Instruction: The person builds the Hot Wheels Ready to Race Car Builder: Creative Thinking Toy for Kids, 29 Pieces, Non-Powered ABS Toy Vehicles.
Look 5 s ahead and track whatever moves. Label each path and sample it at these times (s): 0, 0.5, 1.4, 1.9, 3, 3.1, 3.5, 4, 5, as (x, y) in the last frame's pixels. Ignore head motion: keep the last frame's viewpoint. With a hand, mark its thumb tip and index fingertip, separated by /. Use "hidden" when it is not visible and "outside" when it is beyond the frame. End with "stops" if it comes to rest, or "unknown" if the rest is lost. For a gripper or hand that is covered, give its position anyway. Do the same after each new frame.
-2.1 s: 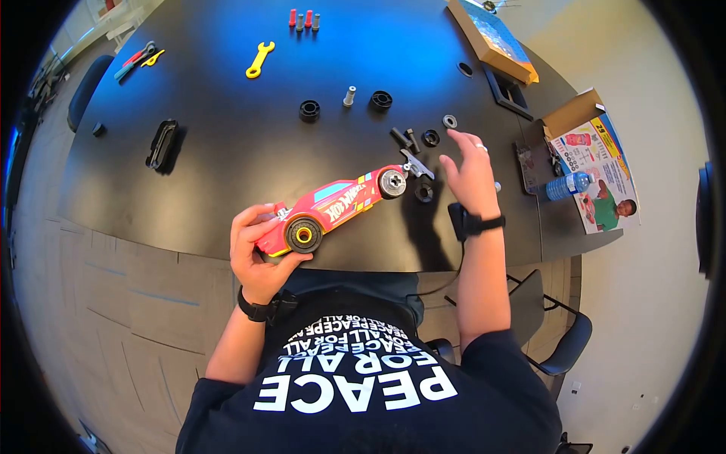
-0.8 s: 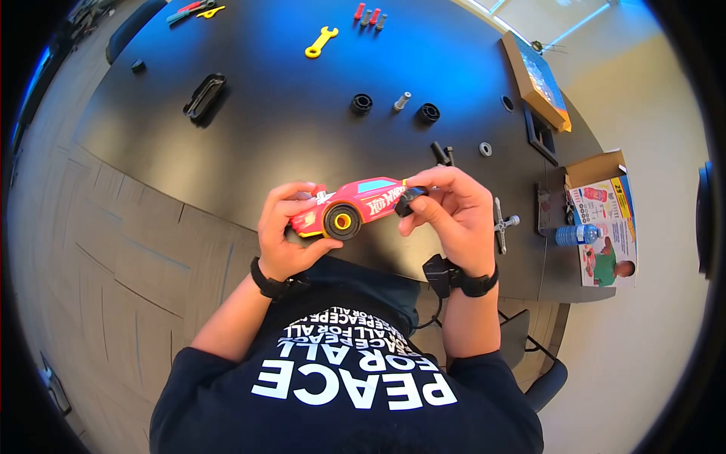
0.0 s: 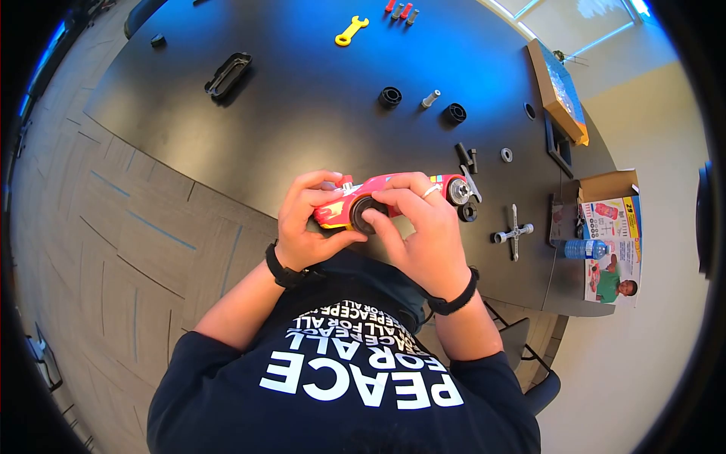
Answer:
red toy car: (372, 191) (382, 190) (390, 191) (393, 193) (387, 187) (386, 188) (395, 192) stops
black bolt: (473, 159) (473, 159) (473, 159) (473, 159) (384, 206) (371, 213) (362, 213) (369, 209) (379, 212)
silver cross wrench: (514, 233) (514, 233) (514, 233) (514, 233) (514, 233) (514, 233) (516, 232) (546, 216) (423, 206)
right hand: (371, 215)/(378, 195) (359, 227)/(382, 195) (395, 222)/(410, 180) (476, 200)/(486, 186) (388, 218)/(397, 201) (380, 224)/(382, 212) (512, 231)/(524, 223) (538, 221)/(536, 217) (401, 210)/(436, 151)

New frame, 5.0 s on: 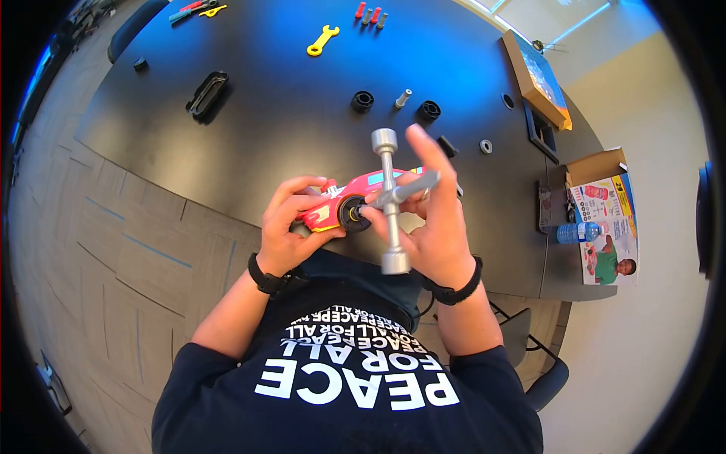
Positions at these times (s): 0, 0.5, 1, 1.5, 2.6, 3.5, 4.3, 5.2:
red toy car: (365, 192) (365, 192) (363, 192) (361, 192) (372, 194) (381, 198) (371, 199) (377, 198)
silver cross wrench: (390, 200) (386, 211) (381, 212) (374, 214) (273, 111) (293, 89) (409, 209) (402, 227)
left hand: (344, 229)/(327, 194) (344, 228)/(327, 195) (345, 230)/(326, 195) (345, 232)/(324, 196) (318, 216)/(312, 182) (271, 94)/(288, 71) (335, 246)/(331, 183) (336, 229)/(334, 193)
right hand: (369, 206)/(396, 145) (380, 244)/(387, 190) (403, 208)/(402, 194) (375, 225)/(404, 200) (368, 222)/(373, 186) (387, 205)/(395, 173) (444, 204)/(436, 199) (409, 239)/(430, 225)

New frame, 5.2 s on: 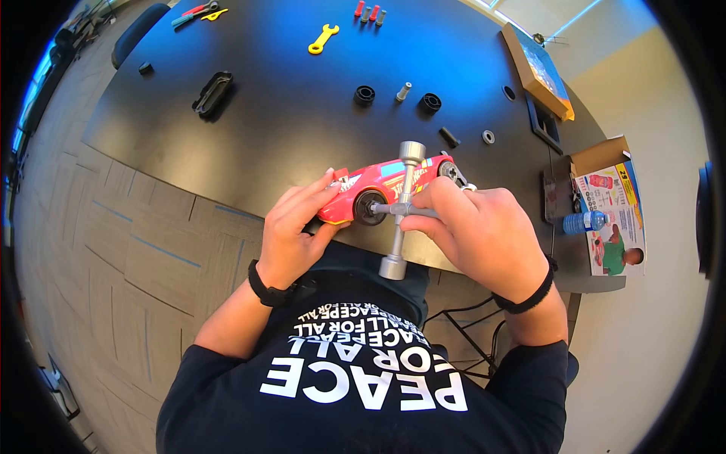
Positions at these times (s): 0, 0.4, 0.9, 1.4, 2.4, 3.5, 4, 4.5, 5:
red toy car: (380, 186) (376, 183) (358, 162) (364, 172) (388, 205) (332, 182) (335, 187) (335, 188) (331, 182)
black wheel rim ring: (369, 208) (362, 205) (334, 187) (362, 214) hidden hidden hidden hidden hidden
black bolt: (371, 208) (364, 205) (335, 187) (364, 215) hidden hidden hidden hidden hidden
silver cross wrench: (403, 209) (457, 199) (510, 212) (506, 201) stops
black toy tire: (430, 103) (430, 103) (430, 103) (430, 103) (430, 103) (427, 100) (429, 122) (418, 195) (384, 193)
left hand: (340, 218)/(337, 181) (332, 211)/(327, 180) (321, 204)/(311, 176) (326, 215)/(328, 201) (383, 278)/(376, 240) (295, 198)/(276, 165) (298, 198)/(285, 171) (298, 200)/(285, 171) (303, 208)/(285, 170)
right hand: (411, 222)/(431, 207) (466, 200)/(481, 190) (519, 214)/(515, 215) (482, 209)/(498, 195) (409, 242)/(418, 213) (417, 127)/(419, 94) (432, 126)/(423, 106) (427, 191)/(426, 168) (392, 188)/(400, 173)

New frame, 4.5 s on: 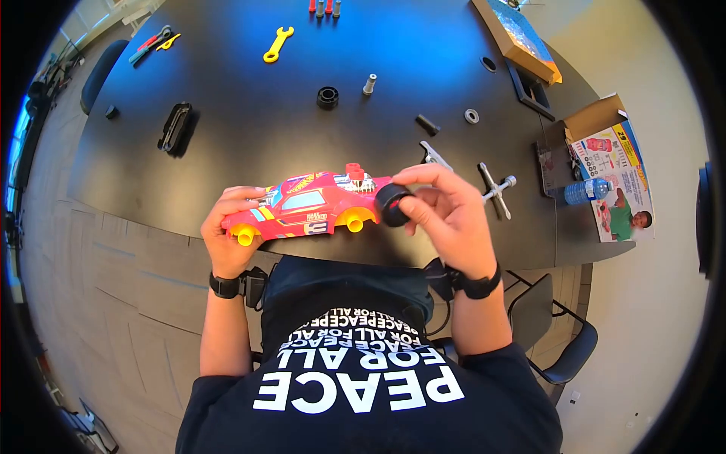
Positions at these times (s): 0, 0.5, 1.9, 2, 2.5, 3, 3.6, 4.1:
black toy tire: (394, 204) (358, 207) stops
black wheel rim ring: (443, 187) (443, 187) (441, 190) (442, 192) (380, 245) (372, 266) (377, 231) (358, 211)
right hand: (402, 200)/(397, 175) (365, 201)/(370, 184) (439, 204)/(446, 168) (438, 208)/(446, 172) (378, 257)/(385, 218) (368, 281)/(379, 243) (373, 247)/(376, 210) (363, 228)/(364, 188)

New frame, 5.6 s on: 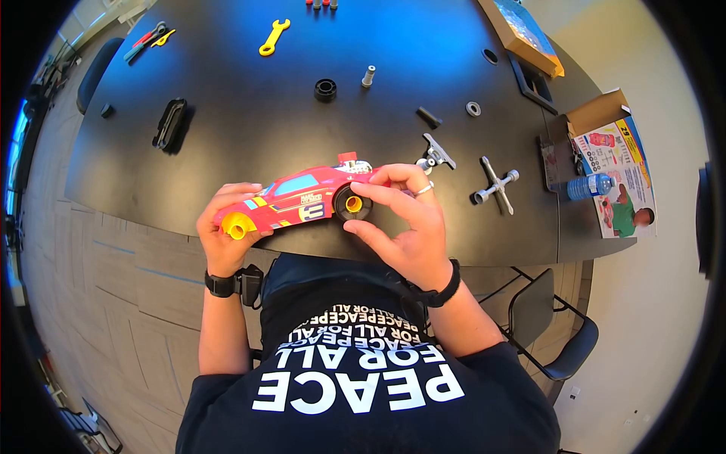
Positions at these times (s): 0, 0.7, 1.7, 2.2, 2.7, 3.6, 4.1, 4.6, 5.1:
red toy car: (302, 197) (307, 197) (305, 197) (306, 191) (324, 200) (329, 212) (320, 205) (288, 187) (231, 183)
silver cross wrench: (498, 185) (498, 185) (498, 185) (497, 180) (474, 216) (430, 220) (487, 183) (491, 167) (494, 174)
black toy tire: (352, 203) (355, 202) (356, 202) (353, 195) (380, 193) (383, 203) (375, 195) (343, 171) (280, 163)
black wheel rim ring: (354, 204) (357, 203) (357, 203) (355, 196) (382, 193) (386, 203) (376, 195) (344, 171) (282, 163)
black bolt: (429, 117) (433, 117) (360, 204) (357, 197) (387, 192) (382, 194) (379, 195) (345, 171) (285, 163)
left hand: (273, 230)/(250, 191) (274, 225)/(250, 192) (275, 225)/(250, 192) (274, 224)/(249, 187) (300, 238)/(271, 202) (298, 243)/(285, 218) (287, 237)/(276, 213) (267, 225)/(240, 196) (219, 223)/(188, 198)
right hand: (352, 222)/(361, 179) (439, 126)/(439, 111) (424, 189)/(429, 160) (500, 189)/(506, 183) (491, 205)/(492, 196) (444, 212)/(459, 201) (498, 185)/(497, 169) (502, 169)/(500, 164) (335, 123)/(320, 88)

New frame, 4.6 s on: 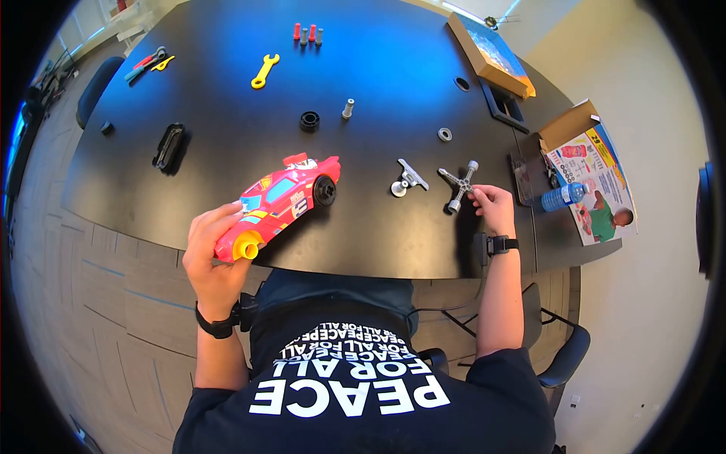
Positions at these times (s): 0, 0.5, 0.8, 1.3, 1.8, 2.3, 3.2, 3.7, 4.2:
red toy car: (278, 204) (228, 199) (224, 198) (293, 207) (313, 202) (322, 202) (303, 204) stops
black toy tire: (324, 191) (271, 183) (268, 181) (338, 199) (356, 190) (368, 198) (351, 191) (351, 189) hidden
black wheel rim ring: (326, 191) (272, 183) (270, 181) (340, 199) (358, 190) (369, 197) (352, 191) (352, 189) hidden
black bolt: (327, 191) (275, 183) (272, 180) (342, 199) (356, 198) (370, 197) (353, 191) (354, 189) hidden
black toy tire: (309, 120) (311, 119) (325, 149) (371, 181) (382, 195) (297, 257) (272, 246) (271, 244) (273, 239)
silver wheel rim ring: (445, 134) (445, 134) (445, 134) (445, 134) (445, 134) (445, 134) (430, 140) (418, 146) (326, 220)
left hand: (259, 238)/(236, 210) (216, 235)/(190, 210) (214, 233)/(186, 208) (272, 241)/(250, 212) (294, 235)/(271, 208) (295, 240)/(284, 214) (285, 235)/(262, 209) (290, 239)/(262, 210) (294, 251)/(266, 209)
right hand: (474, 188)/(472, 184) (318, 152)/(305, 120) (328, 155)/(327, 143) (361, 196)/(370, 154) (380, 201)/(387, 168) (309, 240)/(298, 229) (440, 144)/(436, 135) (428, 144)/(416, 130) (331, 211)/(320, 195)

